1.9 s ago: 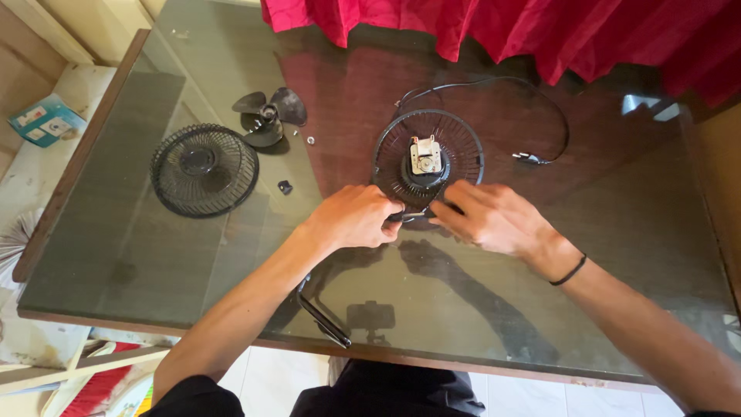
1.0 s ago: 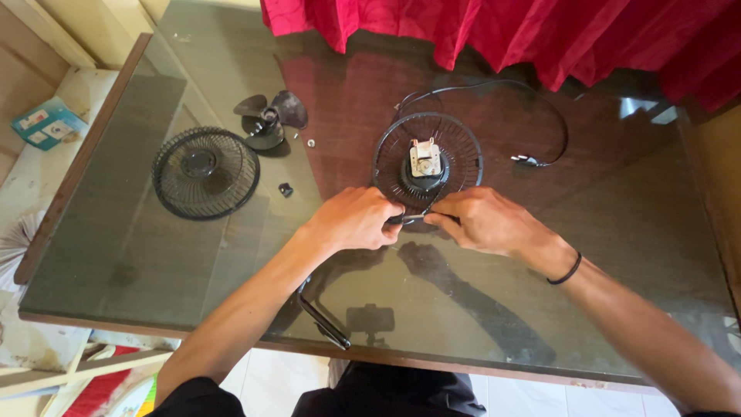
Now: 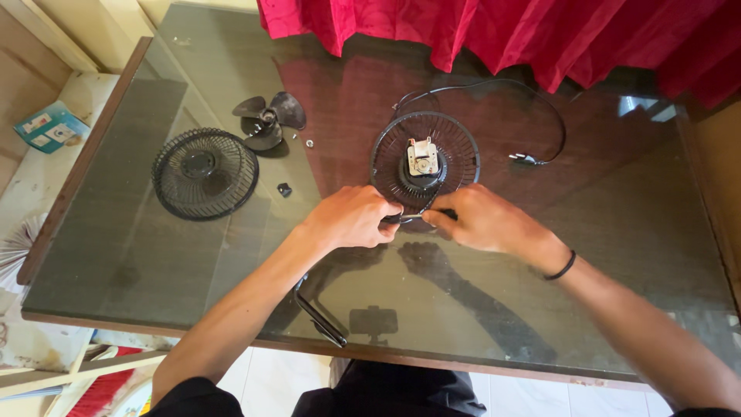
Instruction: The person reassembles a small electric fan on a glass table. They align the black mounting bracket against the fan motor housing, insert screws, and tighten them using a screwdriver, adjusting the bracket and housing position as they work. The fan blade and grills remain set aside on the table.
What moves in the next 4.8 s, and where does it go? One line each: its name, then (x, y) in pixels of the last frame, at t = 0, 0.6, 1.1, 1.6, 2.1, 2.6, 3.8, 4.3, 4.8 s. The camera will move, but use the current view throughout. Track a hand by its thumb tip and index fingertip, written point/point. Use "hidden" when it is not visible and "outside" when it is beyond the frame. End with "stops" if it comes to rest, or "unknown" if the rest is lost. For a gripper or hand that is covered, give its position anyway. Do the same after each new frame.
black U-shaped mounting bracket: (304, 303) (302, 303) (305, 305) (304, 303) (347, 278) (354, 277) (348, 282) (314, 285) (308, 233)
black-handled screwdriver: (433, 214) (431, 217) (428, 213) (428, 213) (414, 242) (406, 225) (415, 235) (415, 235) hidden
small black plastic cap: (284, 189) (284, 189) (284, 189) (284, 189) (284, 189) (284, 189) hidden (419, 218) (416, 231)
left hand: (389, 229)/(391, 222) (387, 229)/(392, 221) (388, 227)/(388, 221) (385, 225)/(381, 223) (327, 189)/(321, 173) (304, 231)/(295, 230) (308, 263)/(294, 225) (397, 265)/(377, 244) (389, 245)/(392, 229)
right hand: (427, 218)/(431, 218) (430, 228)/(439, 218) (429, 226)/(436, 215) (431, 219)/(437, 212) (416, 247)/(417, 235) (406, 220)/(411, 215) (313, 190)/(306, 183) (425, 227)/(410, 208) (423, 238)/(412, 216)

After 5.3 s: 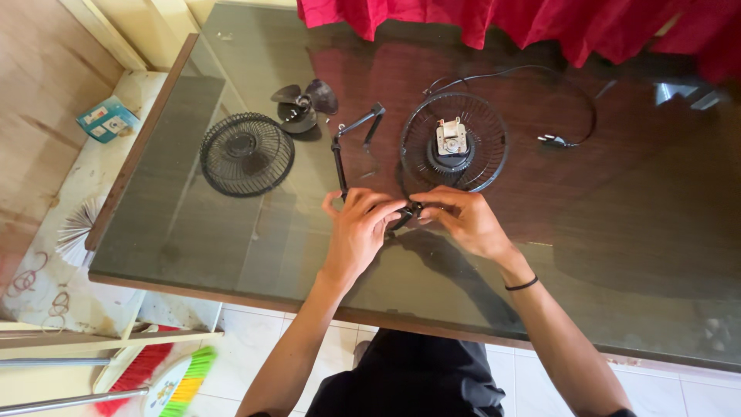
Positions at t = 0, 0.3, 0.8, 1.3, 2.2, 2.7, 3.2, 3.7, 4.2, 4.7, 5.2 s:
black U-shaped mounting bracket: (339, 166) (342, 158) (336, 161) (337, 159) (339, 156) (350, 150) (345, 149) (345, 150) (346, 150) (346, 151) (339, 154)
small black plastic cap: (416, 207) (411, 206) (397, 201) (397, 206) (399, 203) (405, 202) (408, 201) (404, 201) stops
left hand: (394, 216)/(402, 203) (389, 205)/(343, 197) (371, 197)/(380, 197) (389, 211)/(389, 200) (395, 211)/(395, 197) (400, 212)/(398, 198) (398, 209)/(394, 193) (396, 208)/(393, 193) (391, 207)/(396, 198) (393, 211)/(398, 197) (397, 208)/(398, 196)
right hand: (425, 216)/(415, 197) (417, 216)/(409, 198) (402, 212)/(397, 194) (405, 212)/(395, 195) (405, 213)/(399, 195) (413, 211)/(410, 193) (419, 202)/(414, 196) (413, 210)/(412, 196) (409, 217)/(408, 205) stops

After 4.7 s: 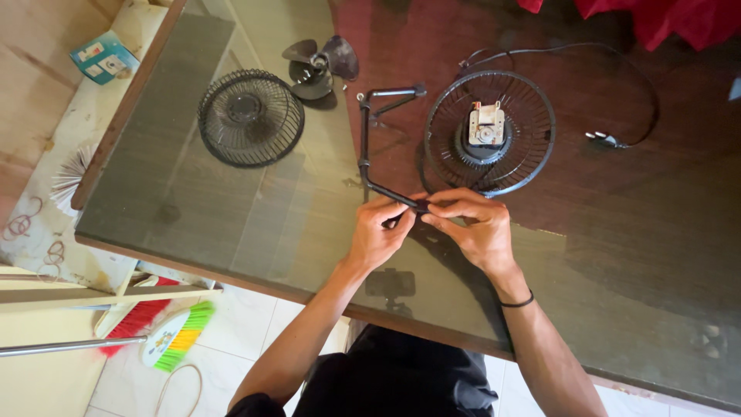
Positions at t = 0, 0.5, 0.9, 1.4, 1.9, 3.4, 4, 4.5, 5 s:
black U-shaped mounting bracket: (365, 134) (356, 136) (348, 141) (355, 144) (360, 143) (359, 140) (356, 135) (342, 135) (342, 131)
small black plastic cap: (421, 206) (423, 203) (422, 203) (426, 208) (427, 211) (398, 207) (386, 211) stops
left hand: (413, 210)/(421, 194) (418, 208)/(421, 192) (417, 209)/(417, 197) (420, 211)/(421, 202) (422, 215)/(422, 205) (378, 201)/(392, 199) (367, 195)/(384, 199) (365, 203)/(379, 204) (378, 209)/(386, 211)
right hand: (430, 219)/(433, 208) (429, 216)/(433, 202) (430, 214)/(433, 200) (436, 214)/(432, 216) (434, 217)/(433, 219) (400, 220)/(412, 198) (389, 223)/(402, 201) (391, 223)/(403, 203) (387, 227)/(398, 206)

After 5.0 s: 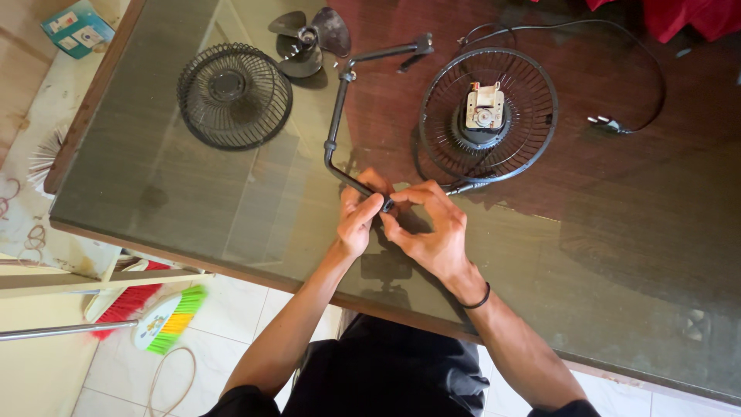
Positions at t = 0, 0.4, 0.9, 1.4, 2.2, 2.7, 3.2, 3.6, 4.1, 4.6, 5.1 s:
black U-shaped mounting bracket: (337, 111) (335, 113) (326, 114) (324, 114) (322, 117) (323, 117) (330, 115) stops
small silver screw: (391, 240) (391, 240) (391, 240) (388, 239) (402, 208) (401, 207) stops
left hand: (375, 197)/(384, 198) (373, 196)/(379, 200) (369, 191)/(370, 199) (368, 193)/(367, 200) (371, 194)/(371, 204) (370, 194)/(370, 202) (383, 197)/(388, 204) stops
right hand: (385, 216)/(397, 194) (385, 215)/(396, 193) (398, 240)/(398, 227) (389, 250)/(386, 237) (407, 210)/(412, 197) (406, 209)/(409, 197) (401, 214)/(419, 198) (398, 214)/(401, 204) stops

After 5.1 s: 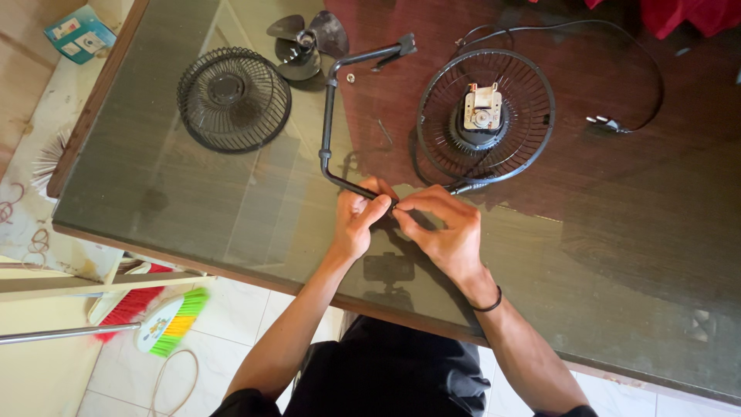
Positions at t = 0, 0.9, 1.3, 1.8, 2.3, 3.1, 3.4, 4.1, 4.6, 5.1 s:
black-handled screwdriver: (469, 186) (469, 186) (459, 193) (458, 198) (445, 207) (445, 233) (440, 228) (434, 213) stops
left hand: (385, 199)/(387, 207) (384, 196)/(390, 204) (380, 194)/(384, 202) (385, 196)/(389, 207) (390, 195)/(389, 205) (389, 193)/(390, 202) (388, 193)/(387, 204) (386, 186)/(372, 201) stops
right hand: (398, 213)/(402, 202) (399, 209)/(397, 204) (457, 183)/(463, 184) (459, 202)/(458, 187) (450, 208)/(451, 191) (440, 227)/(442, 213) (439, 224)/(438, 205) (435, 211)/(436, 192) (432, 211)/(438, 200) (429, 218)/(431, 204)

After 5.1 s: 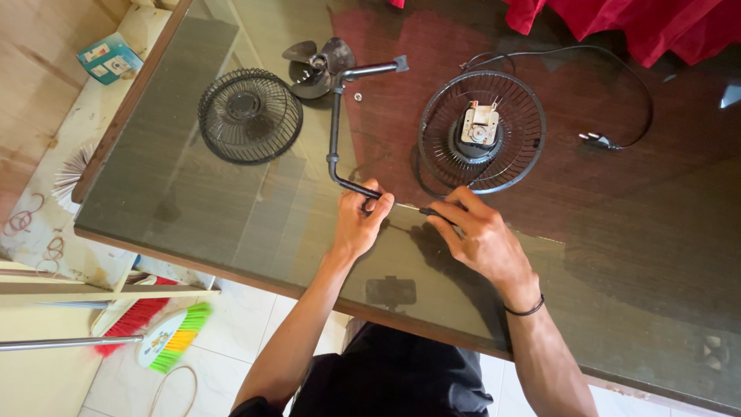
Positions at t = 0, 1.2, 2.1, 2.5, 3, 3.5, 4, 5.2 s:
black U-shaped mounting bracket: (336, 124) (339, 120) (343, 110) (345, 109) (345, 109) (352, 111) (361, 110) (372, 116)
small black plastic cap: hidden hidden (382, 196) (386, 193) (386, 193) hidden hidden (396, 203)
left hand: (391, 194)/(379, 206) (388, 195)/(377, 208) (380, 187)/(379, 192) (378, 187)/(387, 189) (377, 189)/(387, 191) (389, 193)/(388, 197) (392, 193)/(389, 195) (399, 210)/(397, 203)
right hand: (431, 220)/(433, 207) (432, 210)/(428, 213) (419, 226)/(416, 202) (421, 224)/(419, 201) (421, 222)/(421, 201) (425, 225)/(421, 205) (426, 214)/(425, 206) (426, 212)/(425, 214)

